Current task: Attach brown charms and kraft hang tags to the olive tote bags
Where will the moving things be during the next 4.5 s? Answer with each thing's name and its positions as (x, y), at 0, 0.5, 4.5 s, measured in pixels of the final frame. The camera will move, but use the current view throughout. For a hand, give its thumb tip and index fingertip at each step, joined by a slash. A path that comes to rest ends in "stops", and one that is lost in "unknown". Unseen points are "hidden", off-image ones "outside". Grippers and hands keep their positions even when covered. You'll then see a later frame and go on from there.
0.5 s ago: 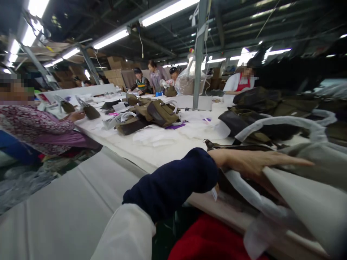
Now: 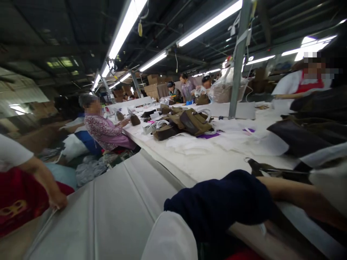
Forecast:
olive tote bag with white-wrapped handles: outside outside (304, 193)

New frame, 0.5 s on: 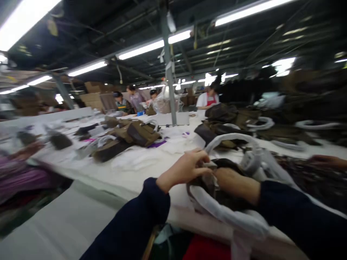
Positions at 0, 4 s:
olive tote bag with white-wrapped handles: (228, 188) (211, 175)
left hand: (216, 172)/(213, 167) (185, 144)/(188, 148)

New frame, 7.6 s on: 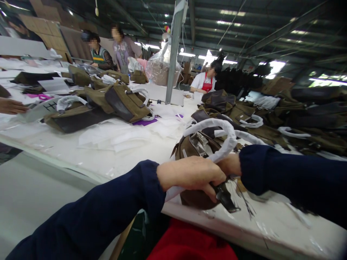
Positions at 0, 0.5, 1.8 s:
olive tote bag with white-wrapped handles: (200, 172) (199, 172) (212, 175)
left hand: (216, 200)/(210, 189) (214, 183)/(201, 181) (208, 198)/(200, 216)

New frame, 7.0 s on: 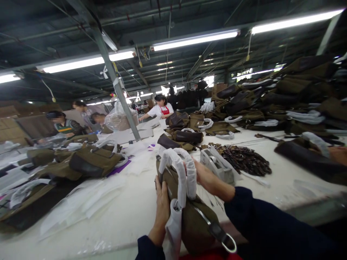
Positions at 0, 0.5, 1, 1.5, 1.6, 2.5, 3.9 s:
olive tote bag with white-wrapped handles: (184, 202) (173, 180) (154, 189) (158, 184) (158, 185) (154, 186) (162, 208)
left hand: (173, 192)/(165, 178) (161, 199)/(153, 189) (138, 236)/(145, 229) (167, 173)/(166, 163) (167, 173)/(166, 163) (148, 158)/(143, 164) (153, 177)/(154, 168)
right hand: (192, 151)/(176, 167) (141, 148)/(155, 145) (177, 250)/(174, 240) (169, 230)/(172, 231) (170, 230)/(173, 229) (195, 195)/(191, 185) (162, 172)/(162, 168)

